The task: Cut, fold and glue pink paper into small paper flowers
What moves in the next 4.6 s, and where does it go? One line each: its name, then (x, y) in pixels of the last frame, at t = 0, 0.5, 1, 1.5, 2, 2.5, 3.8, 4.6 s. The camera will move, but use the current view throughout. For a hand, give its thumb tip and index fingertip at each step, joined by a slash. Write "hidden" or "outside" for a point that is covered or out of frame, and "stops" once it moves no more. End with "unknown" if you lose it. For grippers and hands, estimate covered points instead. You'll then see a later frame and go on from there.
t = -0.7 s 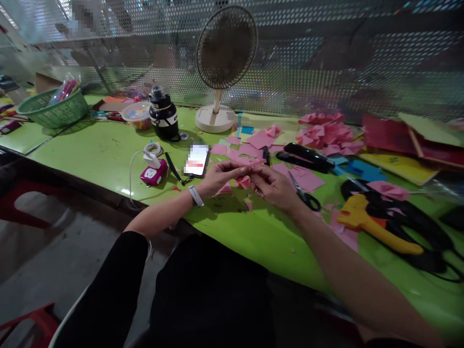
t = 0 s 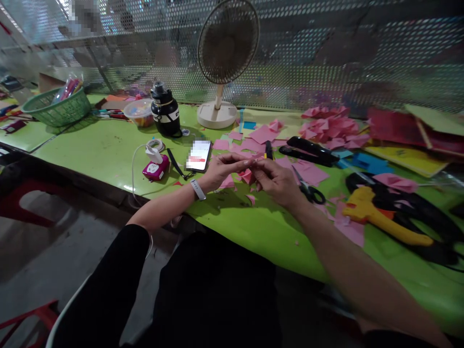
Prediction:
pink paper flower: (246, 176) (246, 176) (246, 176) (246, 176) (246, 176) (246, 176) (248, 173) (250, 156)
small folded pink paper petal: (257, 159) (258, 159) (258, 159) (257, 159) (257, 151) (250, 160) (257, 186) (259, 179)
left hand: (250, 163)/(247, 164) (253, 165)/(247, 164) (252, 164)/(246, 164) (253, 165)/(249, 162) (245, 158)/(246, 154) (249, 168)/(248, 164) (243, 177)/(243, 171) (239, 160)/(240, 157)
right hand: (248, 170)/(245, 170) (253, 166)/(250, 166) (250, 169)/(249, 166) (249, 169)/(247, 170) (266, 158)/(260, 146) (252, 170)/(246, 162) (259, 190)/(255, 192) (287, 164)/(276, 155)

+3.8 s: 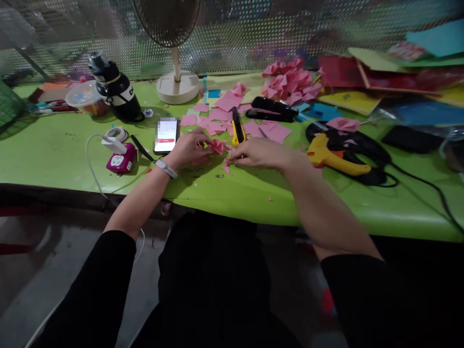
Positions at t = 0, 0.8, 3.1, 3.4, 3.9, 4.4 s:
yellow hot glue gun: (326, 156) (326, 156) (349, 132) (380, 103) (248, 135) (245, 142)
pink paper flower: (217, 147) (215, 128) (211, 127) (207, 128) (211, 127) (212, 132)
left hand: (214, 152)/(213, 146) (206, 135)/(206, 132) (211, 128)/(204, 131) (214, 132)/(207, 123) (215, 135)/(204, 129) (219, 139)/(207, 136)
right hand: (231, 161)/(227, 164) (251, 129)/(239, 122) (343, 147)/(352, 139) (336, 120)/(349, 118) (235, 149)/(242, 145) (233, 153)/(236, 149)

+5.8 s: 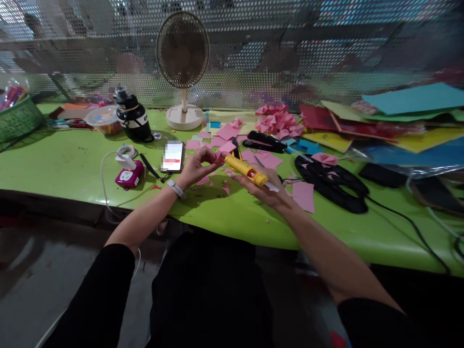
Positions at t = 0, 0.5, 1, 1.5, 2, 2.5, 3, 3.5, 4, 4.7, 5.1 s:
yellow hot glue gun: hidden (245, 171) (245, 171) (244, 172) (249, 171) (322, 173) (317, 177) (311, 182) stops
pink paper flower: (220, 158) (220, 157) (220, 157) (220, 156) (223, 155) (221, 151) (210, 150) (212, 152) (213, 152) (215, 152) (225, 156)
left hand: (224, 165)/(212, 162) (224, 165)/(214, 162) (223, 165)/(214, 162) (223, 164)/(214, 160) (222, 164)/(213, 159) (221, 158)/(210, 154) (215, 152)/(205, 151) (213, 151)/(204, 152) (210, 152)/(205, 147) (212, 157)/(214, 155) (227, 171)/(226, 165)

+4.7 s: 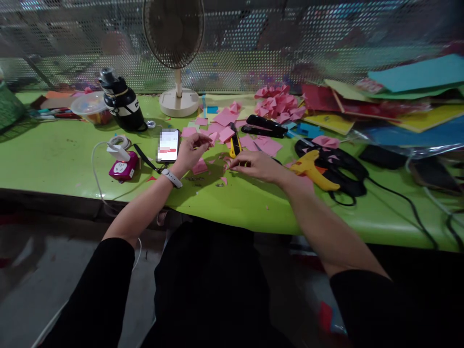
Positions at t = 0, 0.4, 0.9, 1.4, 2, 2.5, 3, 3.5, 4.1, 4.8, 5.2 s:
pink paper flower: (211, 139) (222, 143) (224, 146) (226, 143) (229, 146) (230, 148) (230, 148) (230, 150) (229, 153) (230, 153) (231, 148)
small folded pink paper petal: (228, 163) (230, 160) (229, 156) (229, 155) (232, 151) hidden hidden hidden hidden hidden hidden
left hand: (208, 145)/(210, 143) (224, 159)/(224, 153) (223, 156)/(224, 155) (225, 156)/(226, 154) (223, 157)/(224, 147) (225, 159)/(228, 149) (225, 160)/(229, 149) (225, 159)/(230, 148) (225, 163)/(229, 159) (225, 163)/(229, 158) (220, 159)/(228, 156)
right hand: (232, 169)/(229, 170) (231, 159)/(230, 160) (228, 158)/(228, 156) (229, 157)/(228, 156) (232, 151)/(232, 151) (233, 149)/(234, 151) (232, 149)/(234, 152) (233, 150)/(234, 153) (237, 151)/(241, 143) (239, 150)/(238, 144) (241, 149)/(238, 146)

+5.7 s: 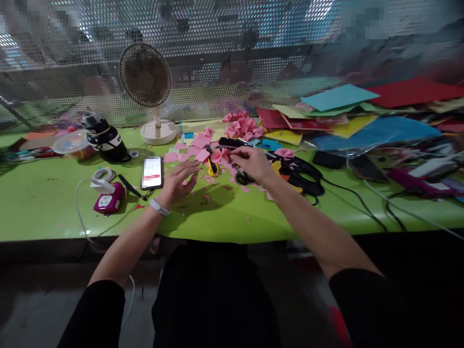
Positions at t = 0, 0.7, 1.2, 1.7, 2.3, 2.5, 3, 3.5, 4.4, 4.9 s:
black-handled scissors: (241, 176) (241, 176) (241, 176) (241, 176) (241, 176) (241, 176) (241, 173) (243, 175) (213, 178) (213, 185)
pink paper flower: (220, 157) (207, 135) stops
pink paper square: (202, 155) (202, 155) (202, 155) (203, 156) (203, 156) (196, 157) (191, 164) (188, 165) (181, 162) (185, 164)
left hand: (197, 177)/(203, 171) (185, 167)/(189, 164) (182, 165)/(184, 160) (187, 169)/(189, 164) (187, 168)/(185, 161) (190, 169)/(185, 161) (195, 172)/(194, 174) (193, 172)/(190, 170) (188, 165)/(184, 167) (193, 168)/(190, 167)
right hand: (228, 157)/(227, 157) (208, 149)/(214, 147) (202, 151)/(209, 150) (206, 154)/(209, 153) (205, 156)/(209, 155) (199, 159)/(206, 157) (238, 175)/(244, 175) (244, 183)/(253, 185) (206, 184)/(215, 184) (207, 191)/(215, 189)

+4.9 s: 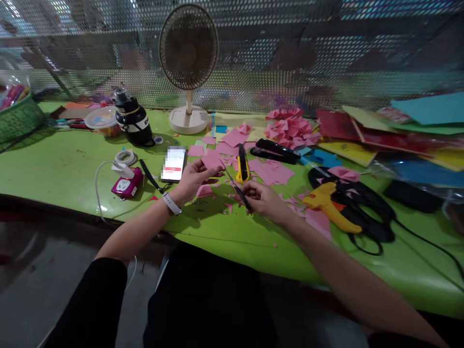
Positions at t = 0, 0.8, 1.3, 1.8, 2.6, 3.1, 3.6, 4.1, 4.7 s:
pink paper square: (212, 161) (214, 162) (213, 164) (214, 164) (217, 168) (218, 170) (219, 171) stops
left hand: (221, 168)/(217, 165) (223, 171)/(218, 168) (223, 172)/(219, 169) (223, 172)/(219, 169) (225, 174)/(221, 171) (227, 176)/(223, 172) (228, 178)/(224, 175) (220, 173)/(223, 159) (221, 173)/(225, 159)

